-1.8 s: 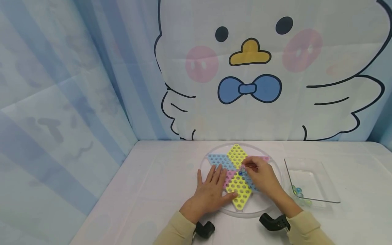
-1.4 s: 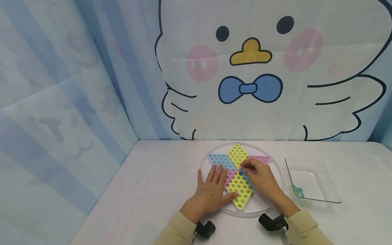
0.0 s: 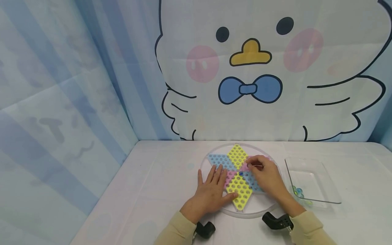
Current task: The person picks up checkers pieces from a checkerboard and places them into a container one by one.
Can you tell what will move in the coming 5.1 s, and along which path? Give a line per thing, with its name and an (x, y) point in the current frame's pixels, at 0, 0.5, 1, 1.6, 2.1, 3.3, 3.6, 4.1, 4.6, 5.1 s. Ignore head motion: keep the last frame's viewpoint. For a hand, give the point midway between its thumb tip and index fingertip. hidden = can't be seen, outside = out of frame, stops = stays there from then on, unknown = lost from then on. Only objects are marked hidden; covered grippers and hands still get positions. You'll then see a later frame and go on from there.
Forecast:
clear greenish glass marble: (247, 164) (254, 161) (262, 157) (275, 155) (282, 155) (295, 163) (293, 168) (292, 173) hidden hidden
right hand: (249, 163) (255, 158) (264, 155) (277, 153) (283, 153) (295, 162) (294, 167) (292, 171) (293, 166) (292, 156)

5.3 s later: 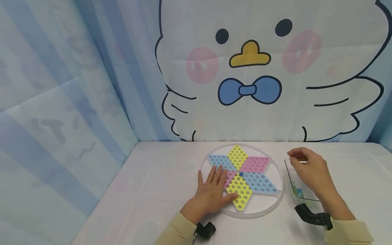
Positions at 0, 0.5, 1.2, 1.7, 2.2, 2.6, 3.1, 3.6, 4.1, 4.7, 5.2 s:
dark blue glass marble: (241, 175) (241, 175) (241, 175) (241, 175) (241, 175) (241, 175) (241, 175) (240, 173) (244, 168) (255, 161) (264, 157)
right hand: (290, 154) (283, 154) (266, 158) (252, 164) (242, 169) (241, 172) (240, 173) (241, 172) (245, 166) (256, 159) (265, 155)

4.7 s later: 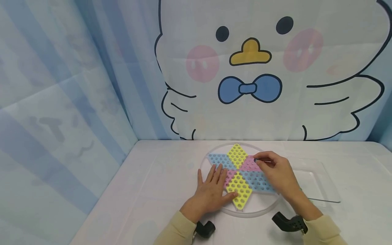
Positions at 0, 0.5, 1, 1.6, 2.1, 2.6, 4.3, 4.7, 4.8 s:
dark blue glass marble: (255, 160) (264, 156) (275, 154) (283, 156) (294, 159) (296, 163) (295, 171) (295, 174) (295, 175)
right hand: (256, 158) (265, 154) (275, 151) (284, 152) (292, 155) (295, 161) (295, 169) stops

